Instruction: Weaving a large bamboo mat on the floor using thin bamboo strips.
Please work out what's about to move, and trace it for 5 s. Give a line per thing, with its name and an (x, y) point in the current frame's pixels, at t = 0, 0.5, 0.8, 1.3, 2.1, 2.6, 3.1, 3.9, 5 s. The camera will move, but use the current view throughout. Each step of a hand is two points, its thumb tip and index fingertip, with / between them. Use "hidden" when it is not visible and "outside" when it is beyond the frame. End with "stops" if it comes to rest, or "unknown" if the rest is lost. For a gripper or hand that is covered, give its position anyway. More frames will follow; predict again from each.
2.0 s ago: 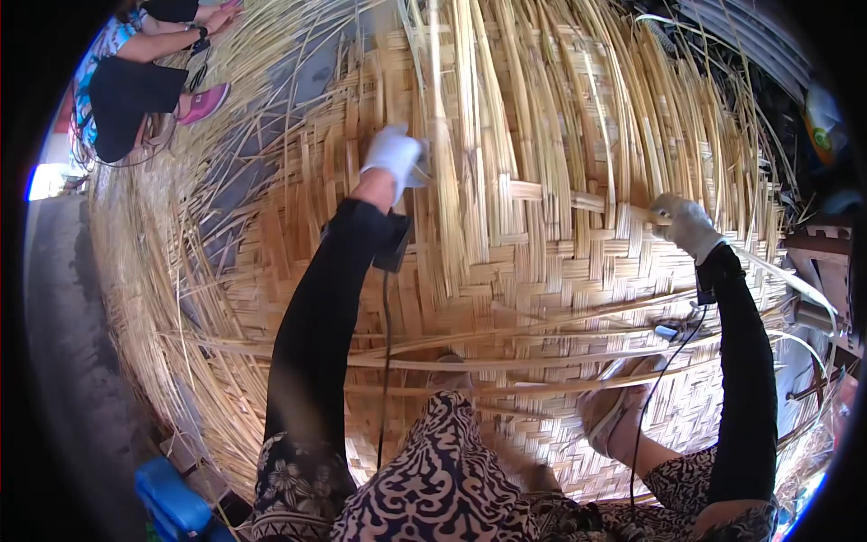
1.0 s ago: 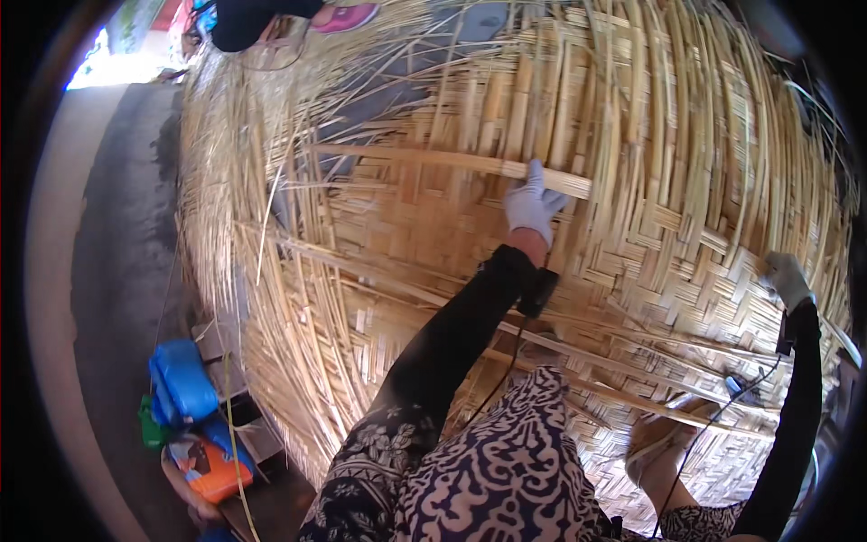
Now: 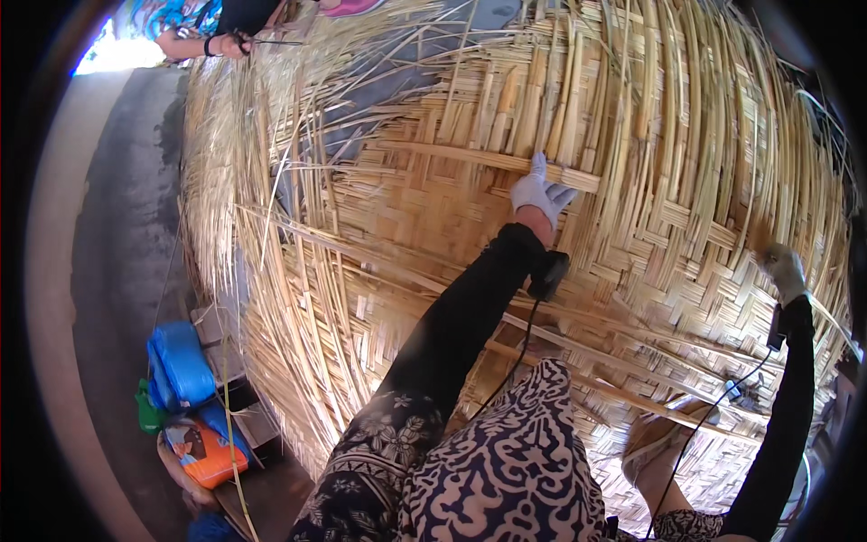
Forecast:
long flat bamboo strip: (630, 196) (680, 225) (664, 213) (650, 223) (612, 188) (609, 192) (540, 168) (544, 167) (513, 190)
left hand: (539, 156)/(547, 168) (568, 179)/(561, 173) (572, 168)/(564, 164) (567, 182)/(559, 181) (551, 171)/(547, 169) (530, 170)/(526, 169) (474, 128)/(491, 126) (513, 145)/(515, 135) (396, 152)/(413, 151)
right hand: (756, 252)/(759, 250) (757, 269)/(761, 266) (735, 250)/(726, 231) (705, 258)/(696, 243) (657, 48)/(645, 53) (687, 20)/(680, 5) (534, 183)/(542, 173) (544, 174)/(545, 166) (465, 181)/(470, 169)

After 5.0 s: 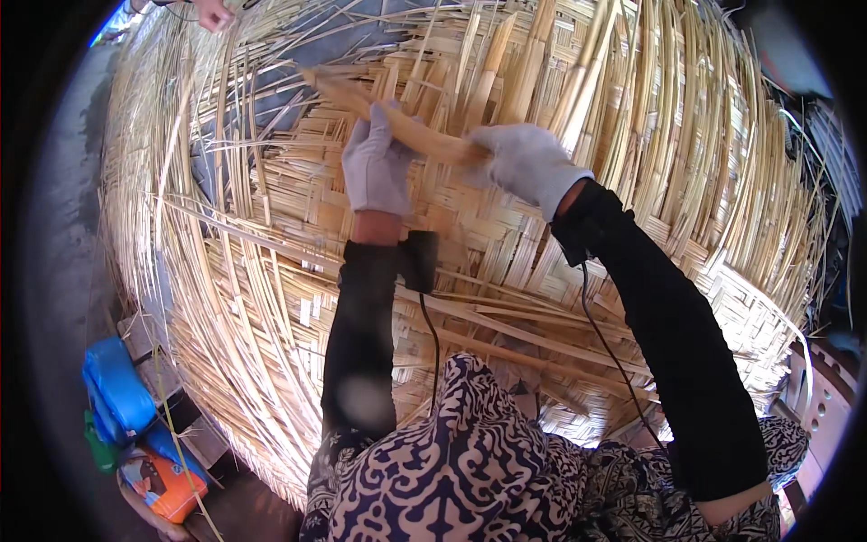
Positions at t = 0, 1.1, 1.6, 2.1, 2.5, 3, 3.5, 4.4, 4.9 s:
long flat bamboo strip: (542, 176) (574, 167) (539, 151) (494, 143) (516, 154) (530, 151) (524, 148) (552, 155) (543, 170)
left hand: (371, 104)/(393, 106) (512, 112)/(488, 97) (383, 103)/(373, 87) (368, 106)/(378, 100) (415, 92)/(407, 90) (433, 94)/(417, 94) (432, 108)/(419, 96) (370, 89)/(367, 73) (361, 116)/(353, 106)
right hand: (472, 156)/(475, 137) (521, 110)/(535, 135) (496, 124)/(492, 116) (376, 116)/(390, 95) (384, 95)/(410, 95) (445, 48)/(446, 72) (444, 34)/(438, 56) (508, 114)/(509, 108) (510, 136)/(511, 127)

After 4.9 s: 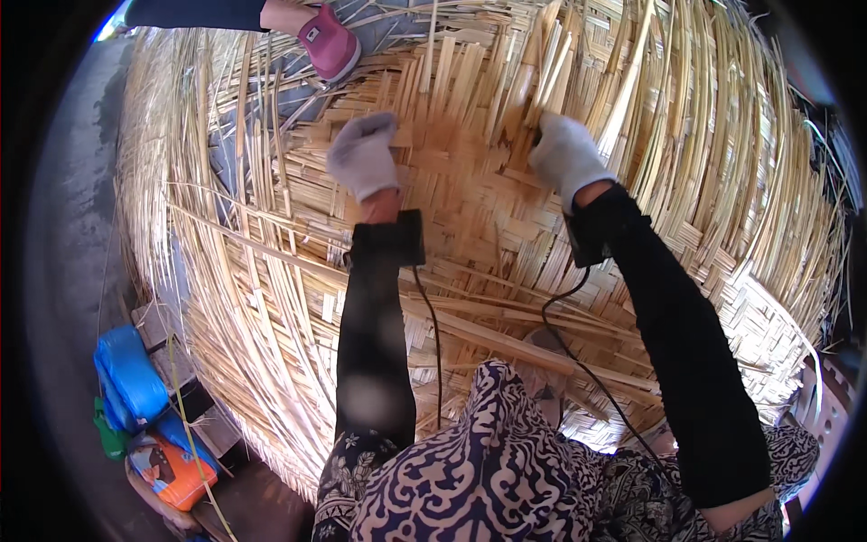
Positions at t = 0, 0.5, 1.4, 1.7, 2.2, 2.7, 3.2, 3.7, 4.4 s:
long flat bamboo strip: (576, 176) (622, 191) (647, 208) stops
dark pruning shears: (724, 378) (724, 378) (724, 378) (724, 378) (724, 378) (707, 376) (733, 380) (714, 289) (698, 273)
left hand: (389, 116)/(381, 106) (521, 170)/(511, 124) (594, 147)/(576, 129) (629, 168)/(602, 154) (662, 216)/(638, 214) (799, 246)/(778, 211) (834, 331)/(826, 301) unknown
right hand: (542, 140)/(543, 130) (652, 206)/(640, 184) (782, 250)/(774, 229) (840, 325)/(841, 299) (782, 382)/(785, 369) (770, 390)/(773, 382) (786, 404)/(792, 386) (788, 347)/(787, 329) (779, 321)/(771, 313)

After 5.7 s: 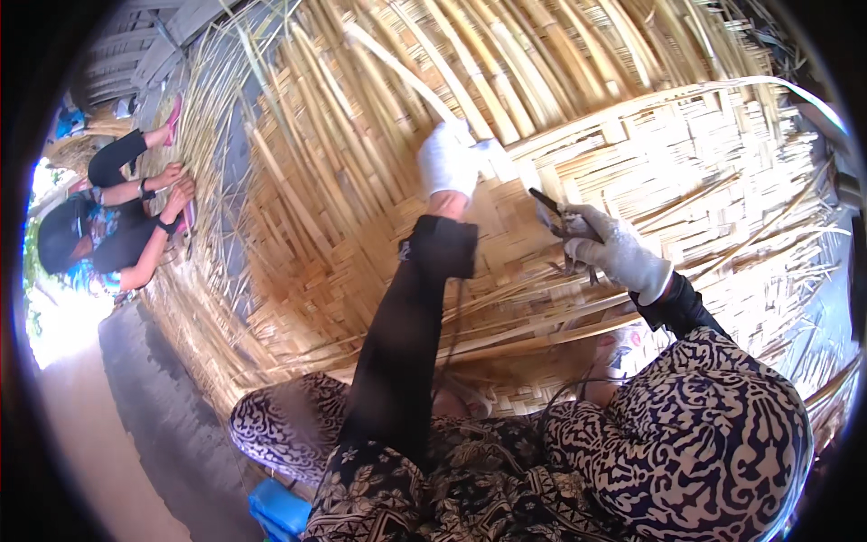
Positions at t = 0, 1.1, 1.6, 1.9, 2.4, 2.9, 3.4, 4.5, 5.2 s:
long flat bamboo strip: (515, 152) (587, 112) (574, 104) (574, 104) (574, 104) (574, 104) (537, 135) (545, 134) (548, 125)
dark pruning shears: (562, 221) (799, 97) (812, 148) (801, 168) (717, 231) (593, 299) stops
left hand: (472, 135)/(447, 123) (781, 98)/(771, 49) unknown

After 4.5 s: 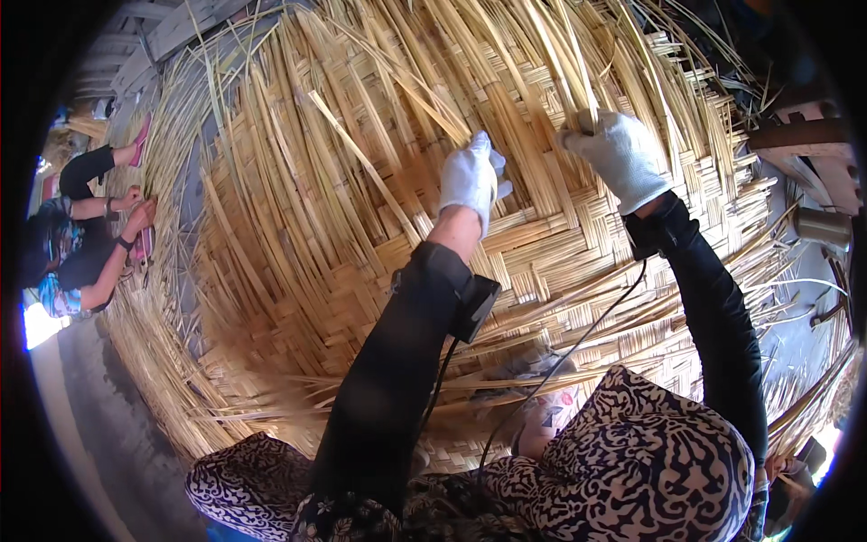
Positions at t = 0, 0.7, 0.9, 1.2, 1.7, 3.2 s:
long flat bamboo strip: (499, 201) (501, 193) (514, 192) (492, 189) (529, 186) (588, 168)
left hand: (484, 125)/(495, 139) (508, 140)/(515, 134) (521, 157)/(532, 153) (499, 177)/(505, 173) (510, 180)/(505, 162) (651, 120)/(647, 110)
right hand: (560, 129)/(576, 127) (529, 73)/(506, 48) (602, 61)/(551, 34) (607, 123)/(602, 107) (624, 154)/(625, 142) (714, 104)/(708, 92)

